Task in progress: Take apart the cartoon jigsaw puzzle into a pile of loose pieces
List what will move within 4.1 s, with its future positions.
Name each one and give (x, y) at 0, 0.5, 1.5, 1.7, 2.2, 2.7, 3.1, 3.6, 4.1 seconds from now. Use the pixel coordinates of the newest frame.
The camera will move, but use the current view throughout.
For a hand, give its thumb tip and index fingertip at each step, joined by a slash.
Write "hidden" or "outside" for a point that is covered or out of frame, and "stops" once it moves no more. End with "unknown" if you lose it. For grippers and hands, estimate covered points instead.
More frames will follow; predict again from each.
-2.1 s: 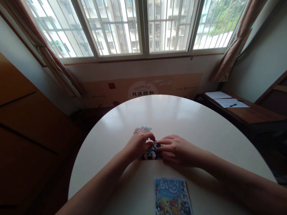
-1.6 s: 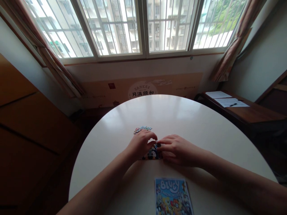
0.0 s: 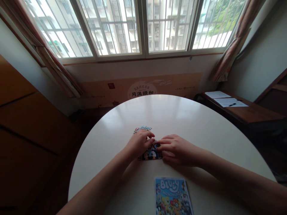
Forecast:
small jigsaw piece: hidden hidden (153, 142) (150, 139) (138, 126) (137, 128) hidden hidden hidden
small jigsaw piece: hidden hidden hidden hidden hidden hidden (155, 143) (155, 143) (150, 135)
left hand: (154, 139)/(155, 139) (154, 143)/(156, 140) (152, 144)/(155, 141) (150, 142)/(155, 141) (138, 127)/(140, 125) (137, 129)/(137, 127) (144, 132)/(145, 132) (152, 142)/(154, 142) (147, 135)/(149, 136)

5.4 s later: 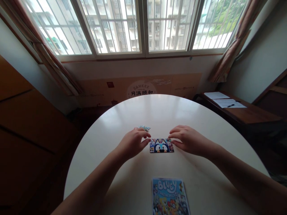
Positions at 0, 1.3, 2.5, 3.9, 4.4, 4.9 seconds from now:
cartoon jigsaw puzzle: (161, 146) (158, 150) stops
right hand: (171, 143)/(168, 142) (160, 157)/(153, 154) stops

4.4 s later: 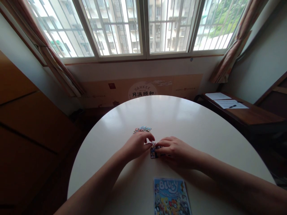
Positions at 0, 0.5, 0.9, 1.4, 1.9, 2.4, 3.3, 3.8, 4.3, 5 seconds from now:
right hand: (161, 157)/(154, 155) (161, 158)/(154, 155) (161, 158)/(154, 155) (161, 158)/(154, 156) (161, 158)/(154, 155) (161, 158)/(154, 155) (161, 157)/(154, 155) (162, 153)/(157, 151) (162, 145)/(159, 143) (161, 147)/(161, 148)

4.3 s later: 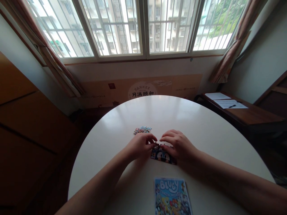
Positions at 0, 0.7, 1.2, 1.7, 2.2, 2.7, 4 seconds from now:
small jigsaw piece: (157, 145) (157, 144) (156, 144) (152, 141) (137, 128) hidden hidden
left hand: (155, 145)/(157, 143) (154, 145)/(157, 143) (153, 144)/(156, 144) (151, 140)/(153, 140) (137, 129)/(137, 129) (141, 131)/(142, 130) (155, 146)/(156, 148)
right hand: (162, 145)/(159, 143) (162, 146)/(161, 147) (161, 147)/(161, 148) (161, 148)/(161, 149) (162, 148)/(160, 149) stops

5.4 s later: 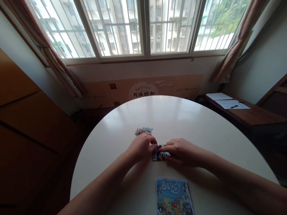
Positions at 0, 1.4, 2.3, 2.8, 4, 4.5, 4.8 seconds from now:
small jigsaw piece: hidden (159, 147) (157, 141) (139, 128) hidden hidden hidden
left hand: (156, 145)/(157, 148) (156, 147)/(159, 148) (153, 141)/(157, 142) (137, 129)/(138, 124) (153, 145)/(156, 144) (152, 149)/(156, 150) (154, 151)/(157, 149)
right hand: (167, 159)/(161, 155) (166, 159)/(160, 157) (166, 159)/(160, 156) (167, 159)/(158, 155) (165, 150)/(162, 149) (169, 156)/(163, 153) (167, 158)/(161, 154)

